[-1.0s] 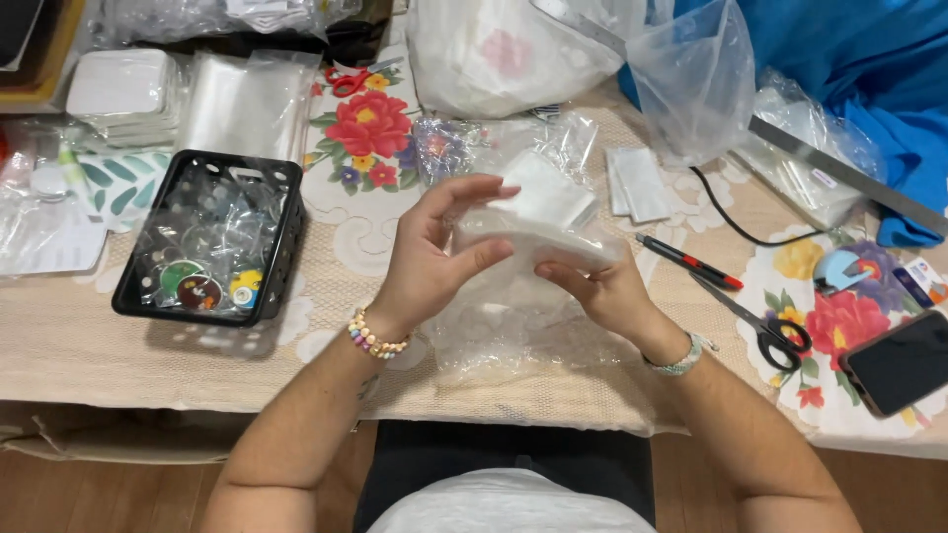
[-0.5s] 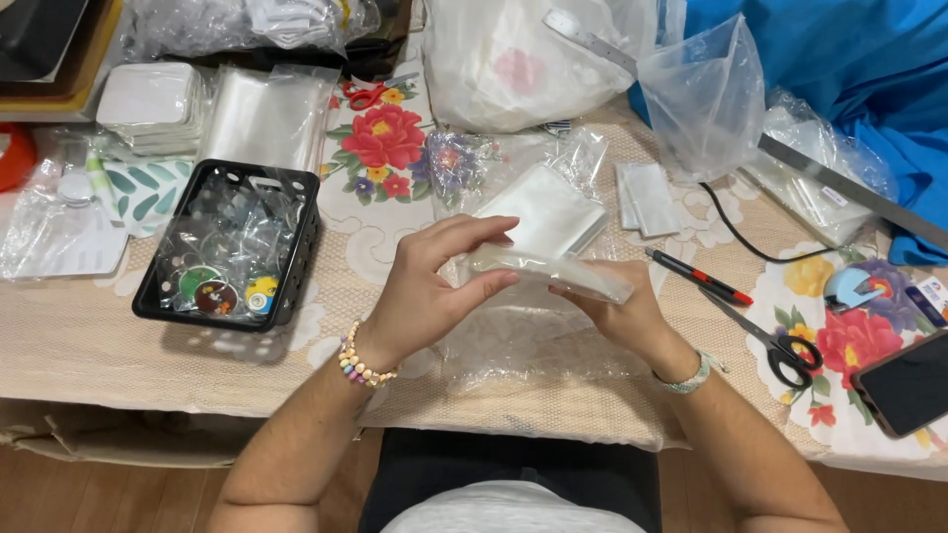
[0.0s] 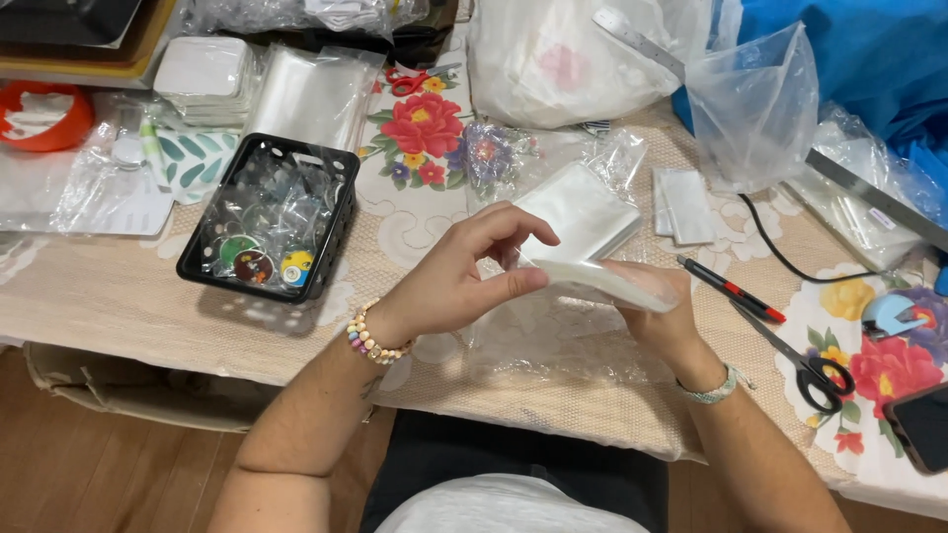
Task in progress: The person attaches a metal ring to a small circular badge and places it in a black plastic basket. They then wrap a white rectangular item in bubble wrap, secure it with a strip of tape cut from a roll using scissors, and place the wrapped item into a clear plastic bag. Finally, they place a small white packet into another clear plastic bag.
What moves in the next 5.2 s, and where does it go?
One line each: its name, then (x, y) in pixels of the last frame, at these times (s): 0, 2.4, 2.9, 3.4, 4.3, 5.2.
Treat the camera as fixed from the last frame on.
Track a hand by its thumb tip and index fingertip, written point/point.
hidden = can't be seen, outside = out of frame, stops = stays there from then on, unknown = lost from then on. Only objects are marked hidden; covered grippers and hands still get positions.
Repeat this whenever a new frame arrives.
larger pack of clear plastic sleeves: (598, 281) (629, 237) (674, 201) stops
roll of clear packing tape: hidden hidden (669, 251) (664, 307) (617, 297) (667, 281)
left hand: (549, 280)/(553, 237) (266, 172)/(264, 144) (630, 286)/(638, 272) (650, 343)/(679, 264) (579, 290)/(605, 254) (648, 315)/(664, 281)
right hand: (603, 283)/(595, 270) (665, 260)/(680, 232) (679, 192)/(709, 143) (637, 341)/(673, 286) (618, 358)/(679, 312) (624, 329)/(633, 313)

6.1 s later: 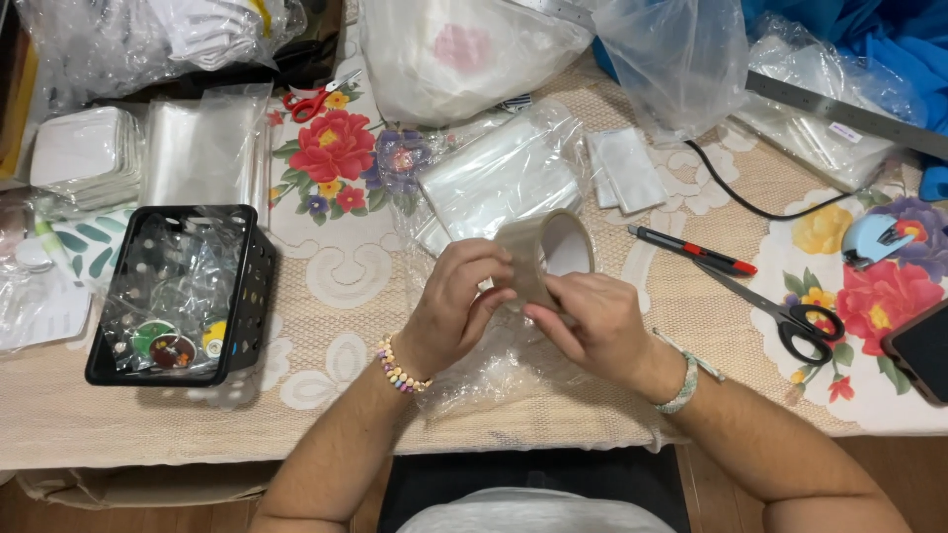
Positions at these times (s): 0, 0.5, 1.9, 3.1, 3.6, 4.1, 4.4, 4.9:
roll of clear packing tape: (544, 261) (532, 271) (529, 327) (480, 340) stops
black-handled scissors: (779, 312) (779, 312) (770, 323) (563, 310) (569, 310) (559, 300) (554, 295) (558, 302)
left hand: (512, 288)/(508, 273) (500, 266)/(503, 264) (484, 279)/(532, 282) (468, 278)/(467, 291) (478, 274)/(486, 282) (238, 340)/(232, 327) (222, 351)/(204, 342) (465, 326)/(457, 258)
right hand: (523, 312)/(528, 289) (505, 328)/(515, 292) (802, 359)/(786, 310) (572, 378)/(589, 321) (578, 365)/(599, 322) (577, 354)/(578, 312) (579, 349)/(577, 309) (575, 333)/(599, 309)

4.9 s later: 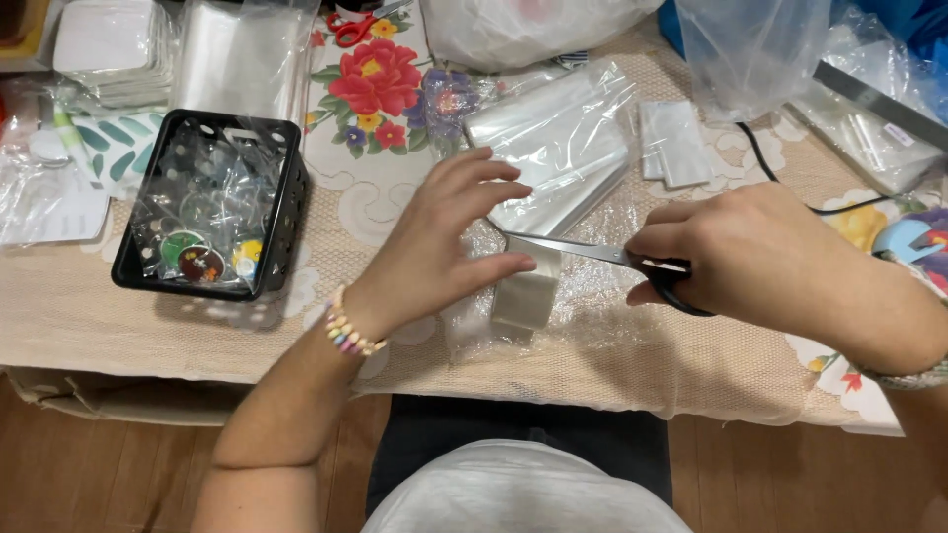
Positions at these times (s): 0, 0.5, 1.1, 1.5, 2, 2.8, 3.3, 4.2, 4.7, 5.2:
black-handled scissors: (628, 258) (625, 248) (647, 274) (624, 259) (628, 262) (616, 254) (641, 291) (617, 275) (607, 277) (595, 273)
left hand: (529, 270)/(527, 202) (560, 256)/(555, 248) (560, 234)/(555, 232) (560, 235)/(551, 234) (561, 234)/(552, 234) (541, 254)/(581, 175) (544, 248)/(575, 157) (545, 243)/(585, 161) (410, 269)/(311, 176) (175, 304)/(69, 320)
right hand: (629, 294)/(656, 274) (669, 235)/(671, 251) (646, 336)/(676, 290) (613, 321)/(640, 279) (615, 325)/(651, 284) (636, 269)/(656, 270) (629, 349)/(658, 306) (595, 336)/(612, 289) (603, 326)/(632, 294) (600, 324)/(637, 290)

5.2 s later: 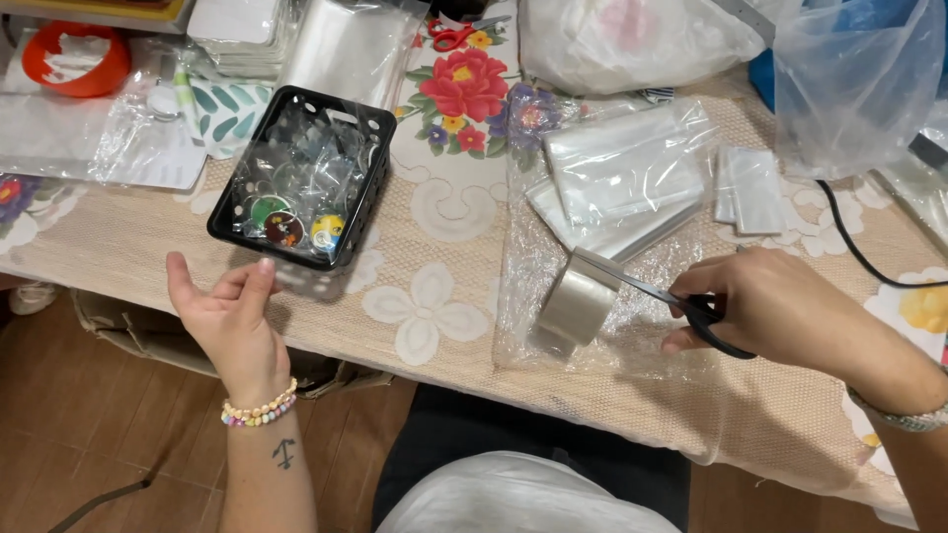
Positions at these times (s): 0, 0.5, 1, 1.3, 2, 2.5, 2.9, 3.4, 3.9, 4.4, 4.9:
roll of clear packing tape: (578, 302) (578, 302) (578, 302) (578, 302) (594, 320) (596, 324) (593, 325) (477, 263) (446, 243) (421, 226) (421, 226)
black-handled scissors: (673, 301) (674, 303) (677, 309) (681, 306) (802, 331) (812, 329) stops
left hand: (265, 262)/(168, 259) (271, 258)/(171, 259) (579, 313)/(514, 189) (599, 292)/(571, 175) (608, 284)/(583, 175) (603, 294)/(584, 190) (607, 297)/(592, 193) (501, 247)/(479, 178) (454, 192)/(512, 109) (572, 221)/(580, 111) (587, 239)/(584, 149)
right hand: (662, 353)/(706, 326) (667, 354)/(707, 330) (668, 341)/(696, 327) (686, 315)/(702, 319) (797, 361)/(817, 317) (619, 295)/(636, 291) (621, 292)/(624, 287) (638, 304)/(653, 258) (669, 206)/(727, 168) (710, 171)/(750, 142) (742, 151)/(728, 163)

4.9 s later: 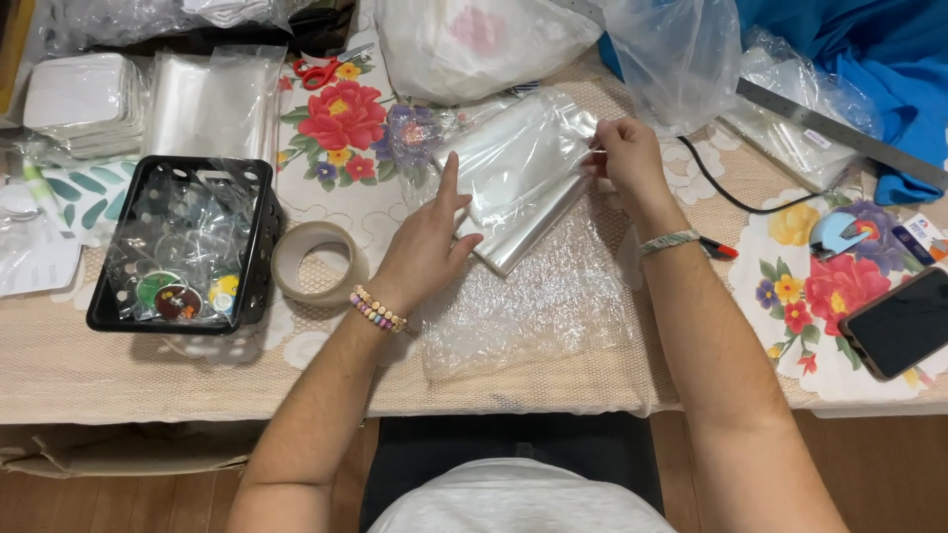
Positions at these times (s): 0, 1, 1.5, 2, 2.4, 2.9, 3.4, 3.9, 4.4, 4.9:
larger pack of clear plastic sleeves: (517, 167) (510, 144) (538, 266) (691, 276) stops
smaller pack of clear plastic sleeves: (507, 207) (507, 207) (507, 207) (507, 207) (510, 198) (497, 201) (401, 247) (455, 237) (453, 249) (457, 245)
left hand: (478, 239)/(451, 157) (462, 171)/(347, 79) (499, 207)/(433, 125) (501, 247)/(452, 155) (497, 249)/(451, 160) (496, 241)/(438, 155) (458, 172)/(384, 72) (448, 160)/(383, 85) (435, 169)/(362, 97) (440, 138)/(366, 78)
right hand: (601, 127)/(593, 140) (555, 123)/(573, 110) (586, 223)/(589, 199) (691, 210)/(719, 172) (577, 149)/(611, 137) (568, 105)/(582, 107) (517, 139)/(548, 133) (569, 181)/(567, 168) (593, 167)/(576, 173) (589, 130)/(595, 118)

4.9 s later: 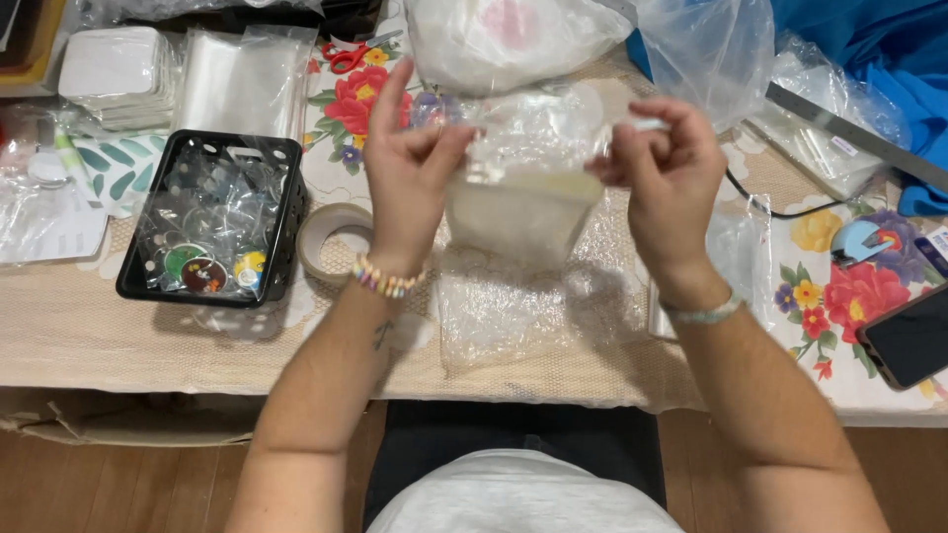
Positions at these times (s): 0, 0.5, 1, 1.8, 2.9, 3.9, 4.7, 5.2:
smaller pack of clear plastic sleeves: (521, 212) (532, 241) (519, 243) (512, 247) (505, 233) (536, 226) (539, 228) (531, 228)
left hand: (474, 122)/(402, 60) (467, 258)/(414, 190) (451, 259)/(408, 202) (423, 247)/(386, 203) (444, 231)/(411, 177) (488, 241)/(484, 192) (519, 263)/(483, 184) (518, 262)/(473, 183)
right hand: (622, 121)/(629, 110) (573, 288)/(573, 283) (557, 271)/(554, 277) (549, 306)/(539, 303) (538, 259)/(544, 262) (548, 264)/(560, 267) (505, 173)/(495, 176) (496, 174)/(511, 180)

